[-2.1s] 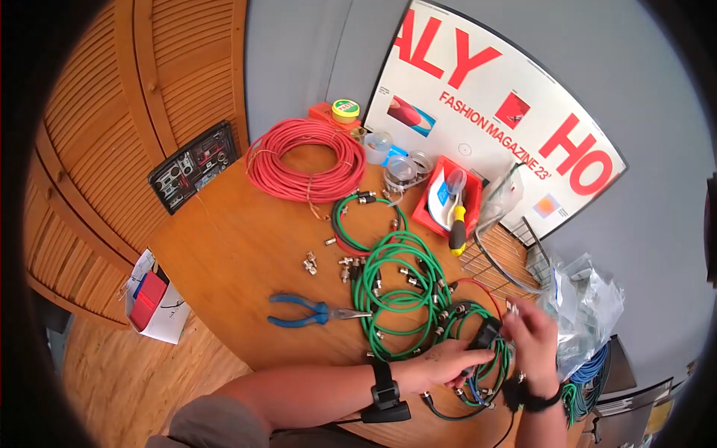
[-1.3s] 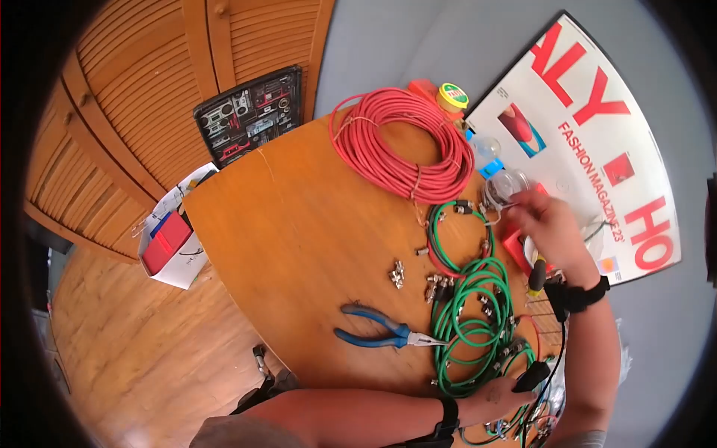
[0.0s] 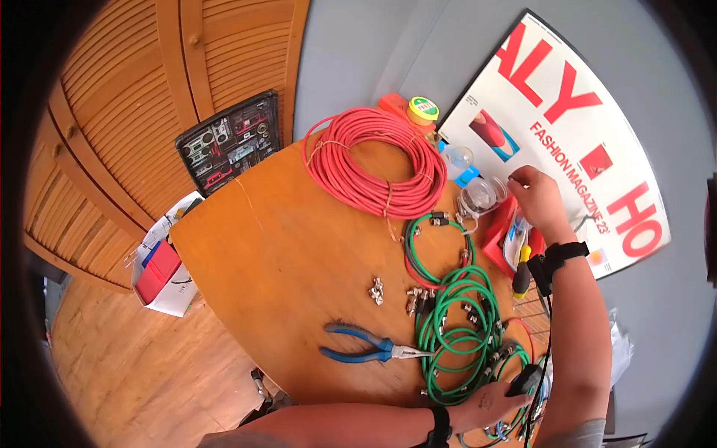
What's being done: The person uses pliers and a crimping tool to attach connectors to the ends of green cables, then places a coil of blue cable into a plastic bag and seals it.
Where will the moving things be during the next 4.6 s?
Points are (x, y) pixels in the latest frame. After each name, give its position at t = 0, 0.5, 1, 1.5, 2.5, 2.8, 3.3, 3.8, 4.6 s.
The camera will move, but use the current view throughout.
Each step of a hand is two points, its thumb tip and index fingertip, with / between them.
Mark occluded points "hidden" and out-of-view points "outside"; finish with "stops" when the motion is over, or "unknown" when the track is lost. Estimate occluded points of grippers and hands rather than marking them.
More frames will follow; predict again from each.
silver metal connector: (413, 292) (413, 292) (407, 290) (513, 192) hidden hidden hidden hidden hidden
silver metal connector: (411, 305) (411, 305) (411, 305) (411, 305) (398, 328) (491, 184) hidden hidden hidden
right hand: (510, 185)/(511, 178) (443, 273)/(437, 266) (421, 293)/(414, 281) (512, 200)/(513, 194) (415, 325)/(406, 316) (495, 191)/(488, 194) (502, 182)/(504, 178) (439, 298)/(432, 293) (397, 292)/(383, 278)

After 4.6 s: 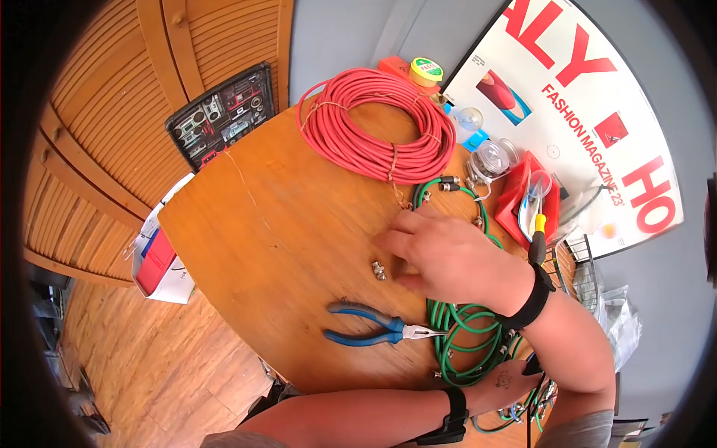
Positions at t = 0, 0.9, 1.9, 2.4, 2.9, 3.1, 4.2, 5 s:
blue-handled needle-nose pliers: (393, 329) (393, 329) (393, 329) (393, 329) (393, 329) (393, 329) (392, 331) (550, 337)
black crimping and stripping tool: (533, 364) (534, 364) (538, 360) (532, 366) (535, 363) (531, 364) (381, 255) (381, 255)
silver connector with cable stub: (379, 270) (410, 256) (420, 258) (423, 243) (602, 388) (582, 384) (578, 381) (573, 385)
left hand: (543, 373)/(531, 377) (549, 372)/(526, 384) (552, 372)/(526, 387) (544, 375)/(528, 387) (544, 379)/(529, 389) (544, 381)/(530, 389) (422, 367)/(424, 323) (563, 351)/(554, 357)
right hand: (407, 265)/(391, 250) (422, 257)/(409, 249) (434, 255)/(415, 241) (435, 254)/(437, 240) (605, 398)/(599, 396) (588, 388)/(584, 388) (588, 386)/(583, 386) (584, 393)/(580, 384)

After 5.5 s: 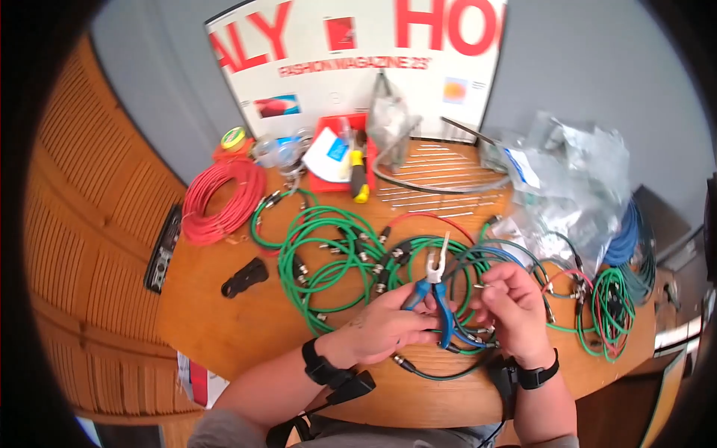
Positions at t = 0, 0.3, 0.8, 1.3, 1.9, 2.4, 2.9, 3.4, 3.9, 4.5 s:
blue-handled needle-nose pliers: (434, 284) (436, 303) (439, 320) (425, 327) (433, 333) (425, 341) (434, 338) (430, 325) (417, 323) (429, 322)
silver connector with cable stub: (484, 286) (481, 287) (490, 304) (473, 314) (478, 316) (474, 321) (484, 328) (482, 309) (477, 296) (477, 296)
left hand: (432, 321)/(442, 295) (433, 347)/(453, 305) (443, 349)/(445, 334) (447, 341)/(435, 329) (447, 346)/(444, 320) (452, 364)/(456, 334) (451, 355)/(448, 323) (446, 348)/(438, 320) stops
right hand: (489, 289)/(488, 276) (477, 299)/(483, 279) (479, 317)/(494, 297) (465, 326)/(478, 308) (465, 325)/(483, 310) (464, 335)/(483, 317) (467, 340)/(485, 321) (472, 320)/(482, 293) (482, 304)/(474, 309) (478, 301)/(467, 306)

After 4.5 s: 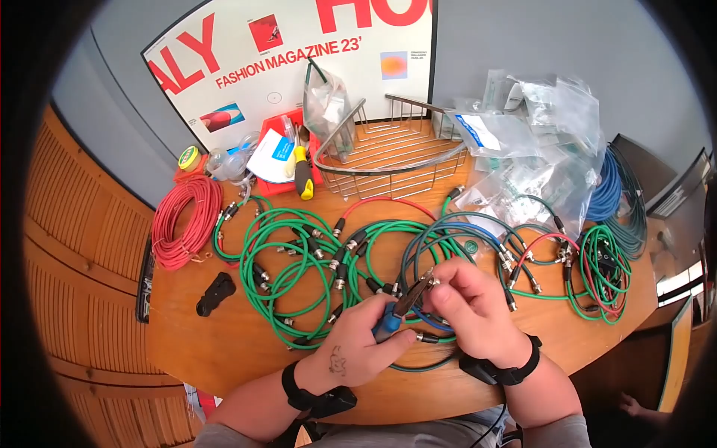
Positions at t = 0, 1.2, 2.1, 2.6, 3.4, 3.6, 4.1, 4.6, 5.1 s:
right hand: (433, 289)/(424, 295) (443, 274)/(426, 307) (447, 277)/(425, 292) (445, 280)/(426, 309) (439, 273)/(425, 301) (428, 284)/(429, 284) (444, 270)/(425, 306) (440, 280)/(431, 299) (433, 286)/(434, 284)

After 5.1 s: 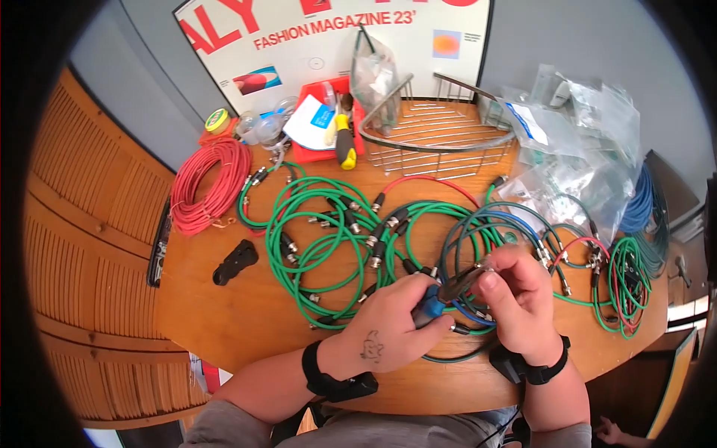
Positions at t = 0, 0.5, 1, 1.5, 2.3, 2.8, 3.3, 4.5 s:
blue-handled needle-nose pliers: (438, 299) (439, 298) (439, 301) (440, 301) (430, 288) (228, 283) (191, 302) (196, 302)
black crimping and stripping tool: (235, 262) (235, 262) (235, 262) (235, 262) (235, 262) (235, 262) (235, 262) (330, 223)
silver connector with cable stub: (486, 269) (487, 271) (487, 273) (484, 272) (520, 257) (508, 249) (496, 257) (474, 259)
left hand: (445, 323)/(437, 295) (451, 323)/(437, 298) (451, 323)/(439, 298) (452, 324)/(437, 301) (446, 328)/(466, 302) (250, 297)/(246, 283) (200, 310)/(188, 303) (304, 238)/(339, 240)
right hand: (484, 276)/(484, 273) (500, 261)/(474, 269) (496, 262)/(473, 288) (487, 269)/(472, 288) (512, 260)/(515, 268) (498, 258)/(497, 241) (491, 261)/(486, 246) (483, 260)/(471, 259)

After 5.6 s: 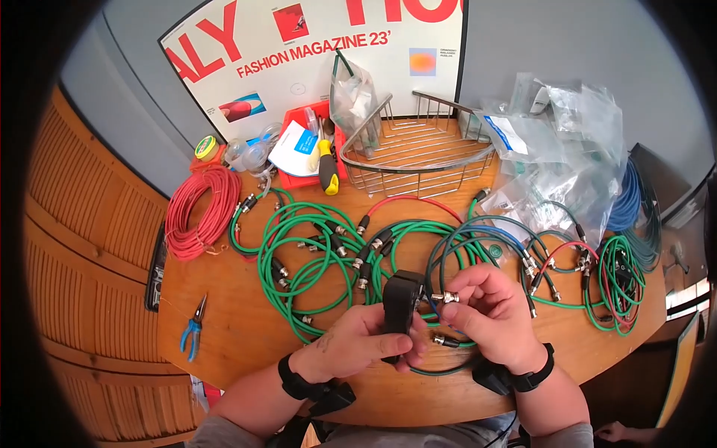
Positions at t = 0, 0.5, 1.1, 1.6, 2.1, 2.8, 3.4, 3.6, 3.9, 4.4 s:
black crimping and stripping tool: (399, 314) (409, 337) (415, 343) (413, 313) stops
silver connector with cable stub: (448, 298) (439, 335) (442, 341) (437, 308) (438, 302) (436, 306) (435, 302) (433, 304) (433, 303) (435, 308)
left hand: (406, 342)/(424, 326) (408, 349)/(405, 317) (395, 348)/(410, 311) (423, 356)/(428, 321) (422, 346)/(427, 332) (419, 345)/(428, 325) (420, 349)/(428, 327) (421, 350)/(428, 323) stops
right hand: (449, 314)/(451, 284) (439, 347)/(437, 327) (436, 357)/(436, 334) (434, 322)/(437, 301) (438, 303)/(432, 318) (436, 302)/(430, 316) (435, 303)/(432, 314) (433, 311)/(430, 317) (433, 305)/(431, 322) (438, 301)/(433, 326)

